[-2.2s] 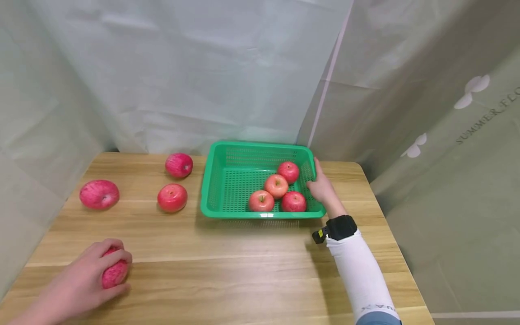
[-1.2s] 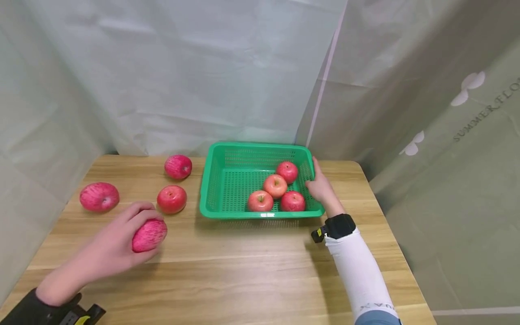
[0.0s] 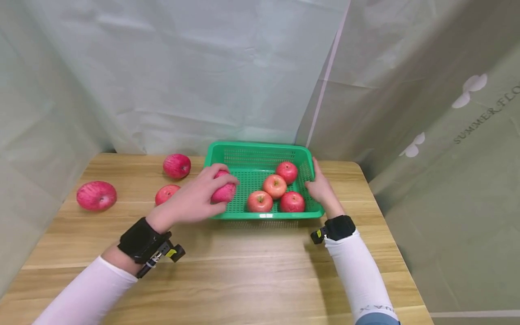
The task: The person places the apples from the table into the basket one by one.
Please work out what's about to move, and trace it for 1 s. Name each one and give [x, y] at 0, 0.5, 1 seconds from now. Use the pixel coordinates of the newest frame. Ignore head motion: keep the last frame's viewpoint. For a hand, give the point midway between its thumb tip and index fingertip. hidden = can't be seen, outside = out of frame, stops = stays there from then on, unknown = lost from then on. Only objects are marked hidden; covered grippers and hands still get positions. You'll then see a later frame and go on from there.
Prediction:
pinkish-red apple: [223, 188] [235, 179] hidden
left hand: [222, 195] [235, 184] unknown

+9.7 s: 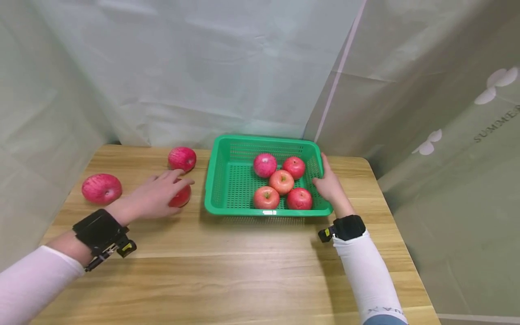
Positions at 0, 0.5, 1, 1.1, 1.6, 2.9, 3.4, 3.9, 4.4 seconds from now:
left hand: [178, 197] [175, 200] [177, 199] [176, 199] [176, 199] [175, 200] [174, 200] [172, 193] [175, 185]

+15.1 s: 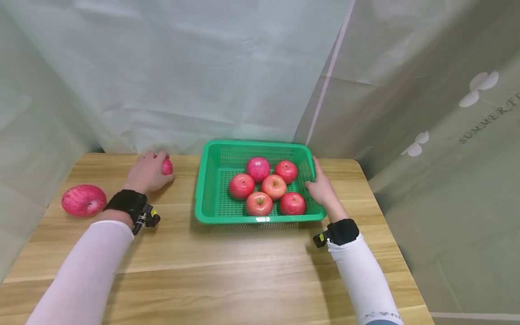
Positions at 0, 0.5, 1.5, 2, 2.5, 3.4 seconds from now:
dark pinkish-red apple: [162, 166] [160, 163] [208, 151] [222, 161] [225, 166] hidden
left hand: [160, 166] [158, 161] [206, 150] [220, 163] [222, 169] unknown

